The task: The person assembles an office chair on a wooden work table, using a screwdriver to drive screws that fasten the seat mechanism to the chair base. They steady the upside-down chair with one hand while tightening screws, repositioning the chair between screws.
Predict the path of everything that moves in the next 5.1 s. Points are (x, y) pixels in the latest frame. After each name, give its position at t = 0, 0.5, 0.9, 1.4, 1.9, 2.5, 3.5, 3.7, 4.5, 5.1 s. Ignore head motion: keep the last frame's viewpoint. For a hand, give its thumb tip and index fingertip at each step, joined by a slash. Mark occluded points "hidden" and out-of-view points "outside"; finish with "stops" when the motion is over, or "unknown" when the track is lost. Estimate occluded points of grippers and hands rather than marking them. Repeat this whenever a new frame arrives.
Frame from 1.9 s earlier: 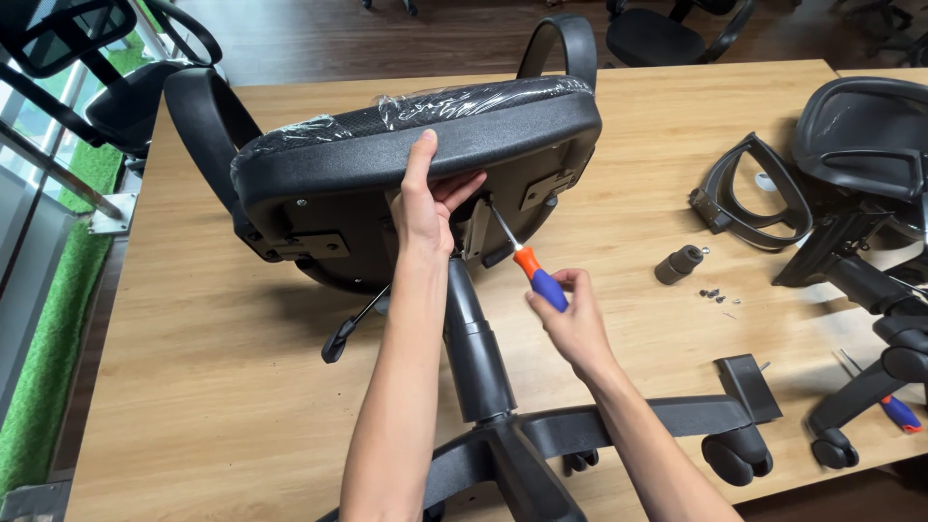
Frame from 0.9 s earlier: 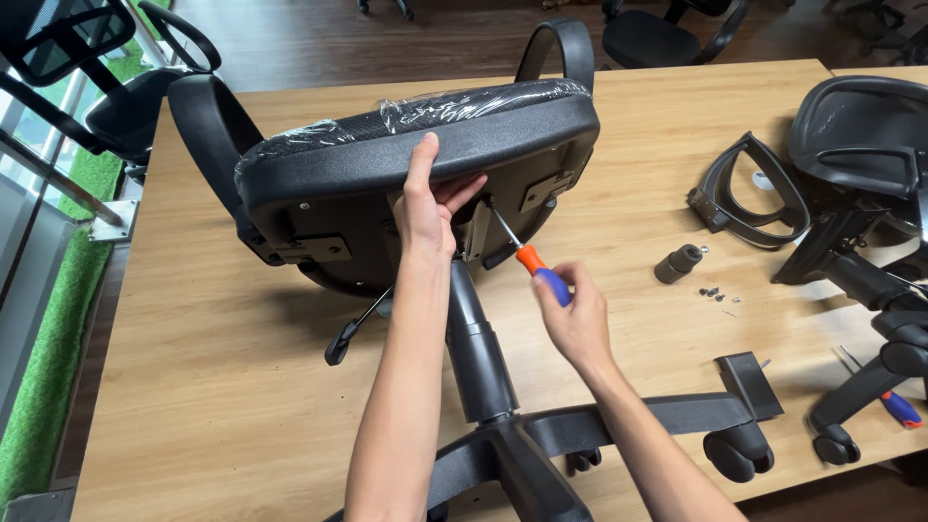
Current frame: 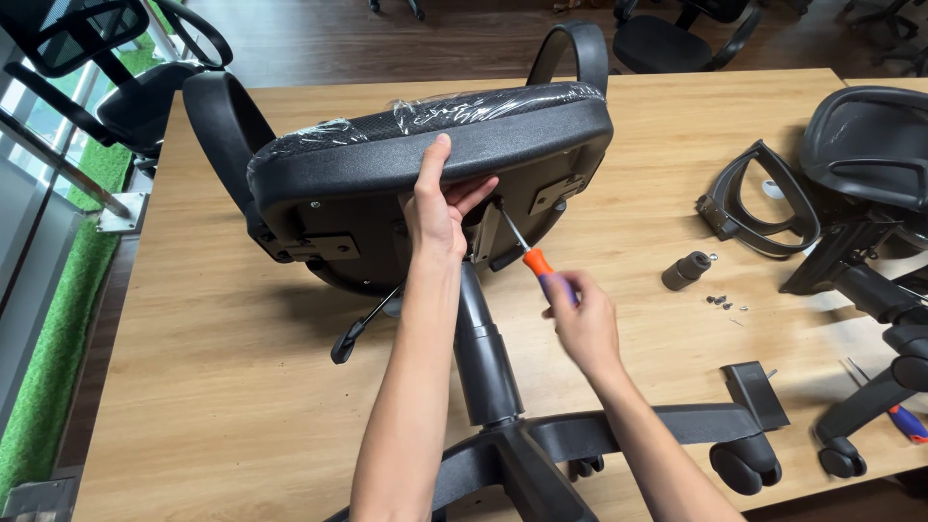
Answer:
right hand: (552, 272)/(556, 278) (556, 273)/(542, 286) (548, 278)/(548, 282) (545, 277)/(544, 293) (558, 273)/(547, 283) (549, 275)/(528, 291) (544, 272)/(536, 279) (545, 270)/(538, 283) (553, 264)/(556, 273) (555, 261)/(554, 262)

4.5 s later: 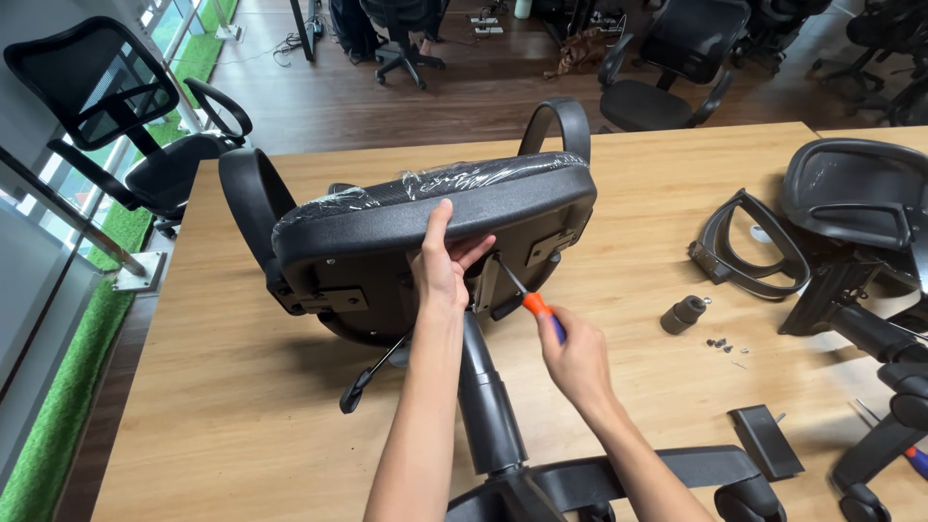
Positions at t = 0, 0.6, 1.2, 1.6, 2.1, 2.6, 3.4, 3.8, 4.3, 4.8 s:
black office chair with plastic-wrapped seat: (450, 267) (450, 268) (452, 269) (450, 268) (449, 270) (446, 267) (460, 265) (466, 262) (467, 259) (476, 259)
orange and blue screwdriver: (535, 304) (528, 306) (533, 305) (533, 306) (528, 309) (525, 305) (539, 300) (532, 308) (469, 325) (459, 324)
left hand: (446, 203)/(461, 207) (447, 204)/(463, 211) (451, 204)/(468, 210) (448, 207)/(463, 213) (444, 207)/(461, 212) (442, 205)/(461, 212) (471, 239)/(487, 250) (428, 285)/(421, 284) (424, 278)/(434, 281) (438, 281)/(445, 279)
right hand: (545, 309)/(549, 317) (547, 306)/(548, 307) (539, 306)/(552, 314) (535, 309)/(533, 320) (528, 308)/(526, 318) (528, 304)/(523, 323) (533, 296)/(537, 322) (526, 305)/(530, 334) (462, 324)/(468, 346) (457, 324)/(460, 349)

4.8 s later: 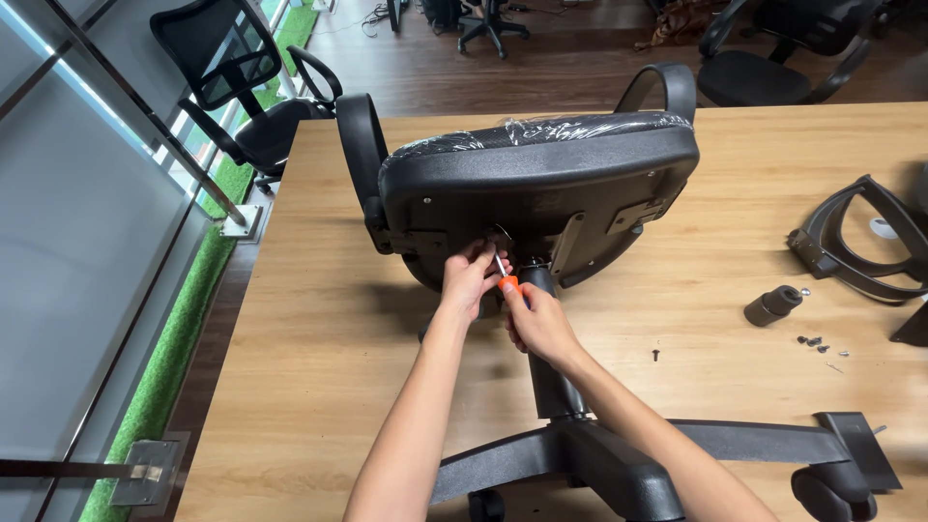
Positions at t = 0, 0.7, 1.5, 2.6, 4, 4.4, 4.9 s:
black office chair with plastic-wrapped seat: (531, 225) (527, 231) (533, 229) (537, 237) (543, 232) (579, 245) (587, 262)
orange and blue screwdriver: (509, 286) (499, 296) (501, 297) (437, 281) (391, 303) (427, 322) (455, 353)
left hand: (491, 244)/(499, 243) (488, 248)/(495, 249) (497, 247)/(504, 266) (478, 168)/(412, 138) (369, 241)/(380, 247) (410, 267)/(425, 282) (430, 295)/(456, 308)
right hand: (506, 285)/(508, 309) (488, 303)/(496, 311) (511, 275)/(495, 299) (675, 203)/(658, 214) (674, 113)/(655, 121) (686, 99)/(680, 116) (598, 123)/(627, 132)

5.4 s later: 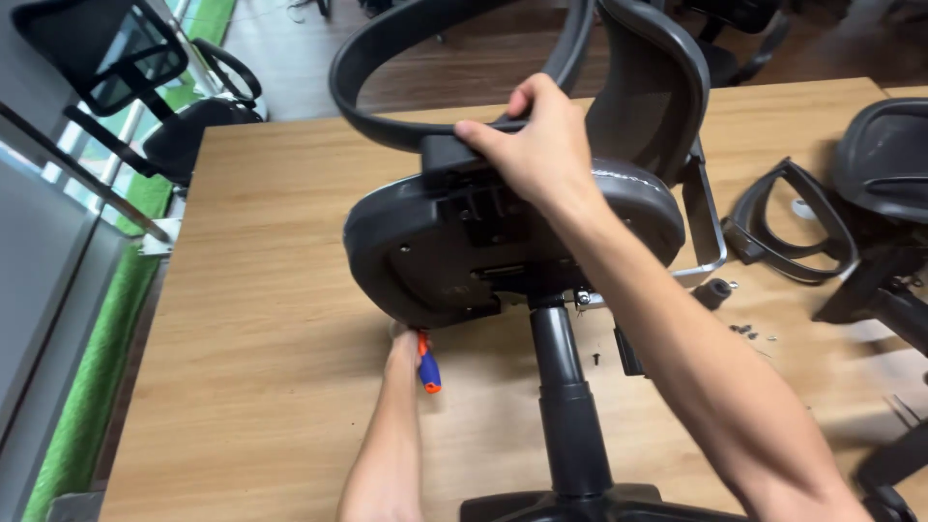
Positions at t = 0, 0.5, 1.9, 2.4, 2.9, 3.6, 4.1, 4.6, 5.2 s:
black office chair with plastic-wrapped seat: (522, 254) (501, 262) (346, 337) (344, 335) (346, 328) (360, 339) stops
orange and blue screwdriver: (425, 352) (428, 369) (218, 483) (243, 493) (237, 498) (323, 472) (548, 293) (511, 332) (497, 318)
left hand: (414, 315)/(422, 319) (391, 312)/(404, 306) (245, 413)/(224, 399) (258, 419)/(226, 417) (254, 431)/(222, 425) (393, 316)/(396, 326) (581, 259)/(574, 269) (513, 312)/(487, 288) (499, 308)/(488, 292)
right hand: (466, 129)/(522, 120) (344, 178)/(389, 153) (149, 371)/(154, 358) (153, 374)/(166, 371) (156, 355)/(160, 333) (465, 228)/(458, 216) (592, 264)/(582, 257) (546, 308)/(541, 301) (506, 302)/(495, 284)

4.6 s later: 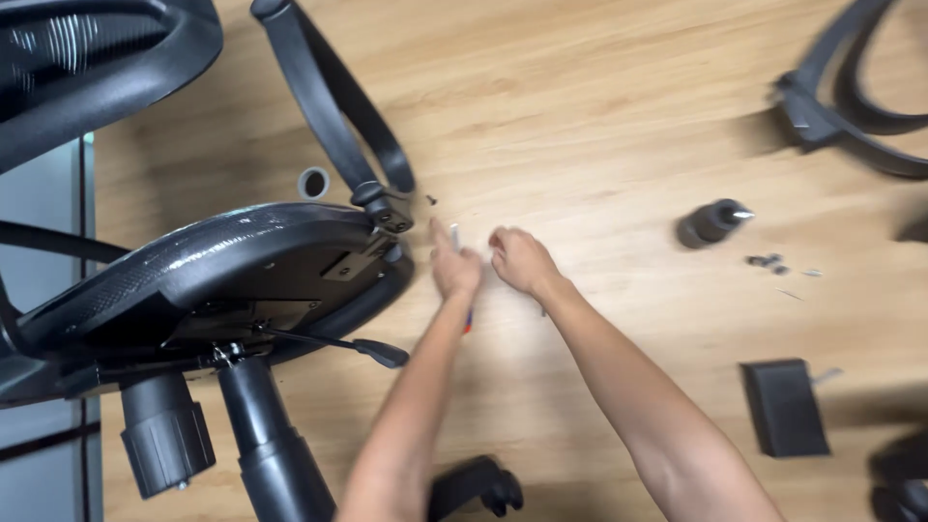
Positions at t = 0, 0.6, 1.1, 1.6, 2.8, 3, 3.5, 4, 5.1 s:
orange and blue screwdriver: (461, 278) (447, 259) (474, 292) (425, 320) (341, 396) (343, 390) (312, 387) (290, 396) (253, 455)
small black screw: (431, 199) hidden hidden (397, 252) (205, 364) (174, 382) (161, 388) stops
left hand: (465, 252)/(428, 222) (450, 246)/(436, 224) (477, 244)/(479, 237) (405, 241)/(421, 239) (269, 381)/(292, 350) (276, 375)/(291, 345) (214, 369)/(230, 326) (239, 350)/(258, 320) (247, 310)/(271, 284)
right hand: (497, 254)/(493, 242) (449, 242)/(435, 218) (480, 245)/(477, 240) (406, 293)/(400, 284) (184, 373)/(185, 356) (192, 369)/(198, 354) (191, 374)/(201, 356) (257, 464)/(286, 417) (245, 475)/(277, 441)

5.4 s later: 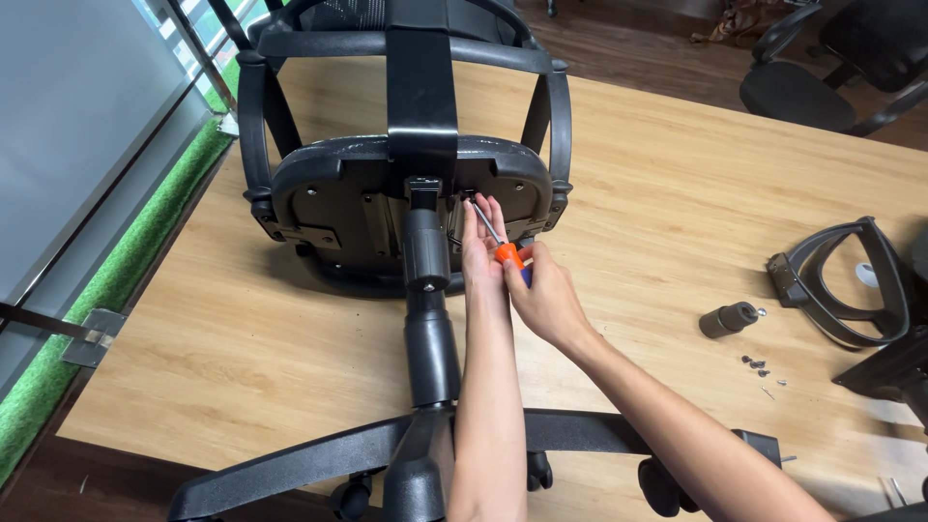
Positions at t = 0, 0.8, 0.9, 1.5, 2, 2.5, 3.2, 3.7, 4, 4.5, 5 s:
right hand: (507, 262)/(519, 260) (505, 256)/(493, 267) (509, 253)/(493, 260) (500, 266)/(507, 265) (497, 270)/(506, 261) (501, 280)/(512, 265) (502, 270)/(514, 259) (497, 286)/(513, 265) (518, 260)/(511, 263) (522, 267)/(511, 266) (505, 287)/(517, 261)

